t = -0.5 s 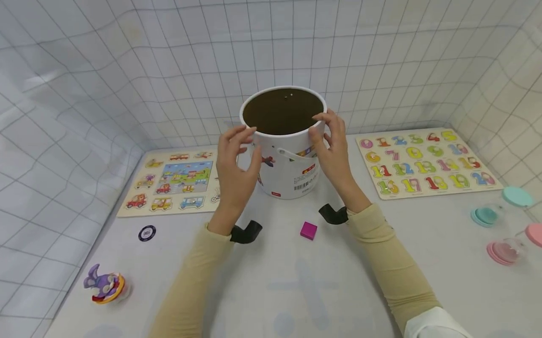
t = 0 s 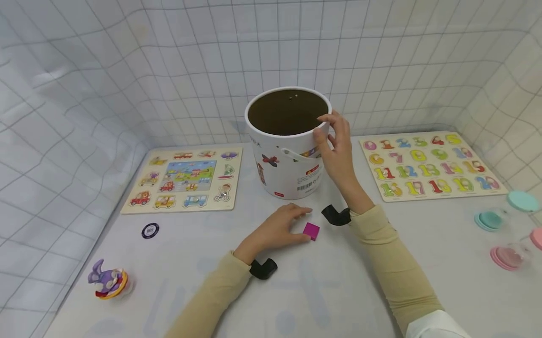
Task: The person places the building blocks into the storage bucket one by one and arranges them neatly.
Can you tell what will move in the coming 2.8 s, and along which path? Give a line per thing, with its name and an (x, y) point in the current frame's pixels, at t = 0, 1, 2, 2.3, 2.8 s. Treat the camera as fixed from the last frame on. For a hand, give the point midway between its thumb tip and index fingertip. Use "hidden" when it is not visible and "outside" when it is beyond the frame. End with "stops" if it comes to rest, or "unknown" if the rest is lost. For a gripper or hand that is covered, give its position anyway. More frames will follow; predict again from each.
magenta square block: (311, 231) (300, 218) (289, 121) (282, 125) hidden
left hand: (302, 222) (292, 219) (279, 123) (280, 125) (270, 132)

